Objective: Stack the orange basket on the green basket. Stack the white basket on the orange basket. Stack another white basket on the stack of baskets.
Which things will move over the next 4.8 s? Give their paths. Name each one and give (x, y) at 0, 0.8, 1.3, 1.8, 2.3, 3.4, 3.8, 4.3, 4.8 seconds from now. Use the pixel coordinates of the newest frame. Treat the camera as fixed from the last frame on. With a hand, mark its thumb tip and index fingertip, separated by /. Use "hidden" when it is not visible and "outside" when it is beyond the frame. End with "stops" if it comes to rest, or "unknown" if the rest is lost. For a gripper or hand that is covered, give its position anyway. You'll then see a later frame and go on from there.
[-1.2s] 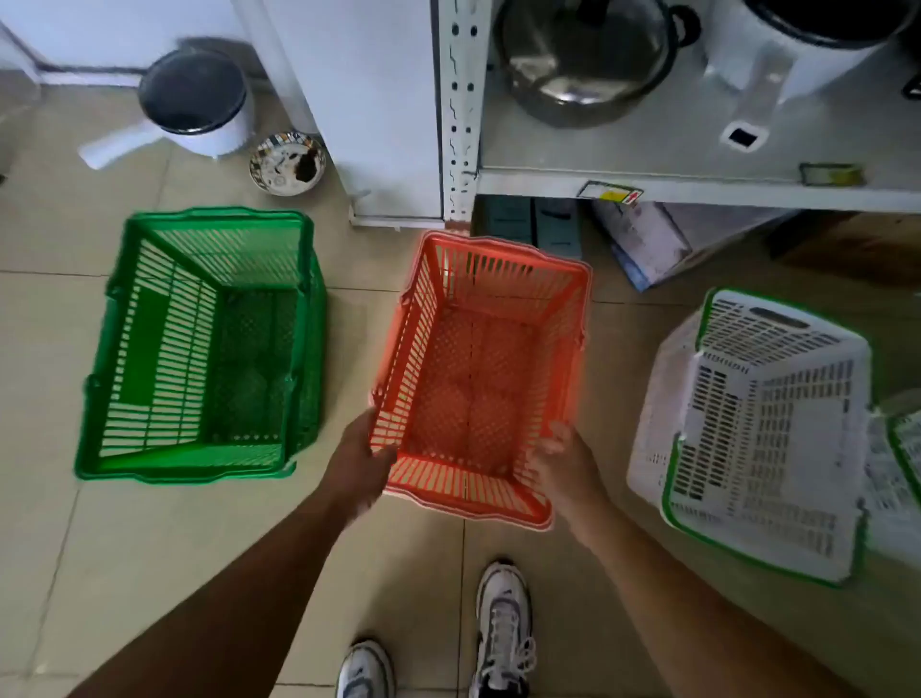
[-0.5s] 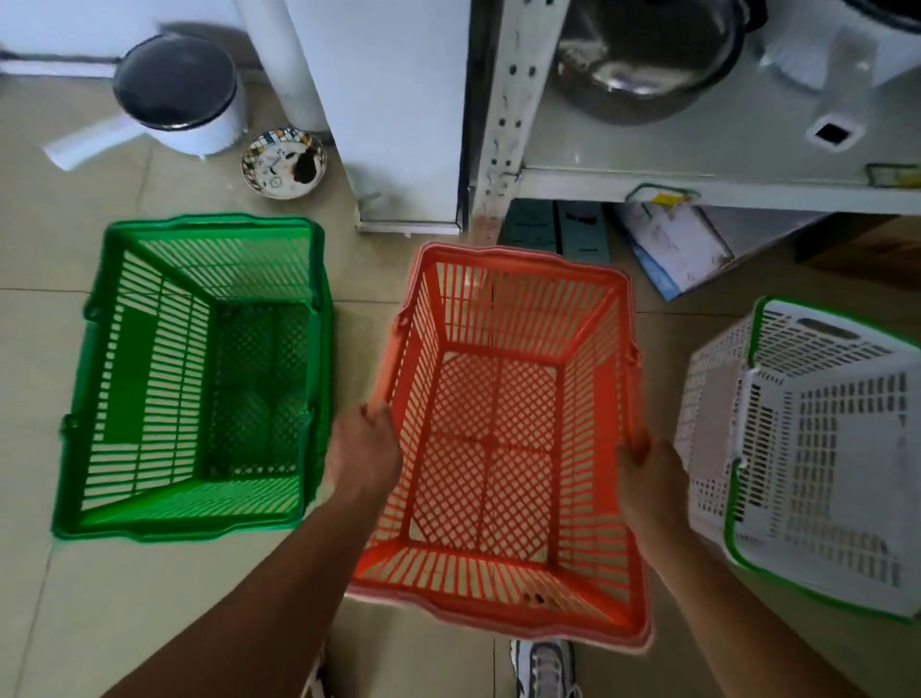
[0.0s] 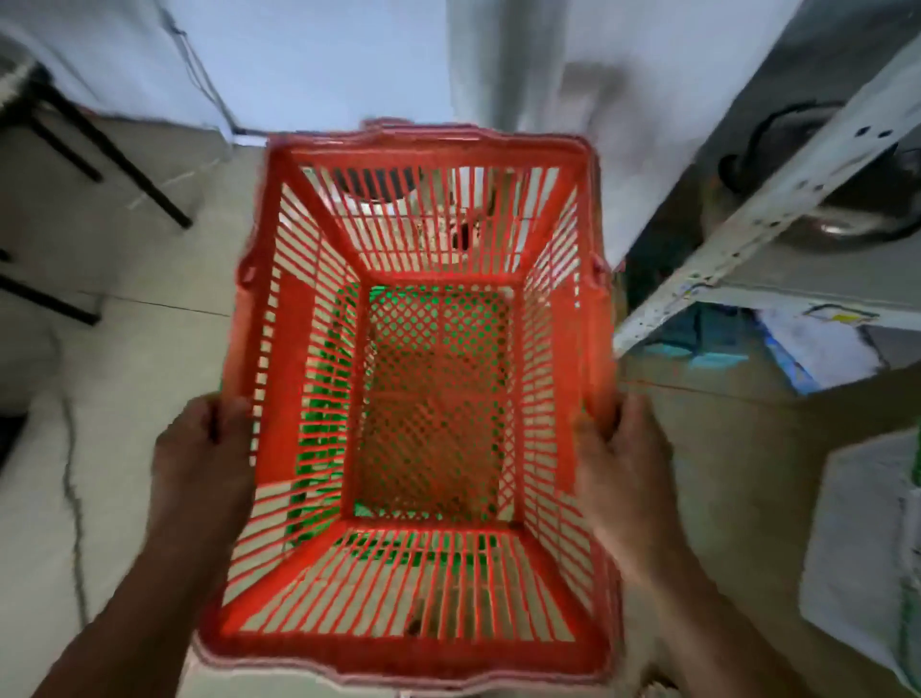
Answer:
orange plastic basket: (429, 403) (420, 426) (530, 476) (483, 450) (483, 450) (483, 450) (483, 450) (483, 450) hidden
green plastic basket: (403, 425) (407, 436) (545, 487) (643, 492) (756, 497) hidden hidden hidden hidden
white basket with green handles: (868, 554) (868, 554) (868, 554) (868, 554) (859, 558) (581, 476) (569, 489) (648, 485) hidden
left hand: (244, 395)/(258, 413) (316, 458)/(311, 444) (458, 505)/(457, 484) (712, 483)/(697, 448) outside (508, 470)/(488, 437) (507, 489)/(488, 471) (718, 505)/(700, 461) outside
right hand: (579, 410)/(591, 411) (488, 468)/(491, 452) (643, 552)/(638, 528) (817, 544)/(826, 519) outside (789, 518)/(781, 486) (673, 540)/(674, 494) (860, 571)/(859, 538) outside

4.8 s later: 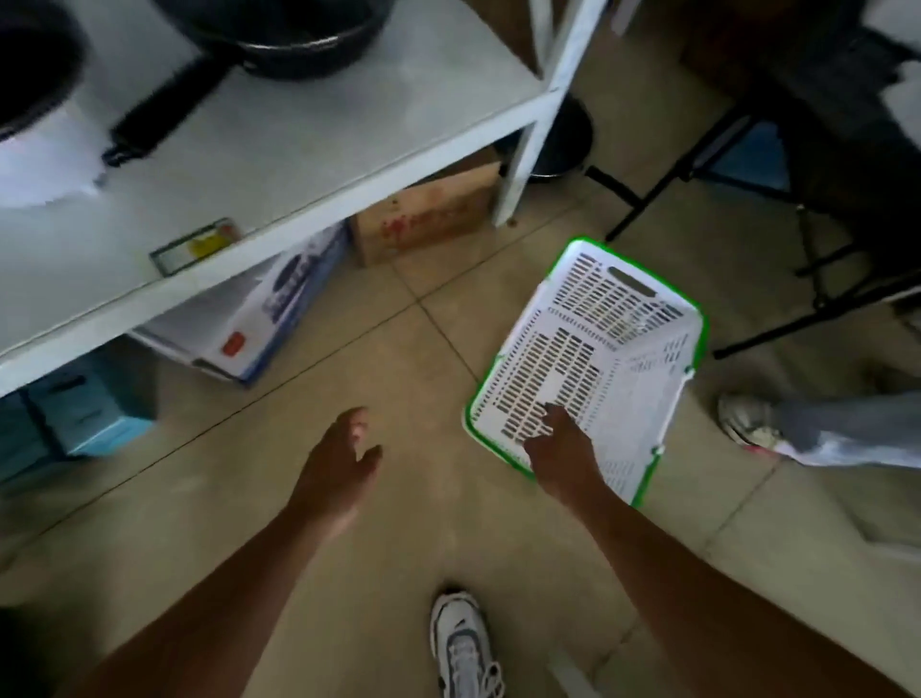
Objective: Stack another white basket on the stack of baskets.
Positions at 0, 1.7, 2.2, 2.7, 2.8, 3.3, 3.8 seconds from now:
white basket with green handles: (590, 371) outside outside outside outside outside outside
right hand: (528, 445)/(545, 414) outside outside outside outside outside outside

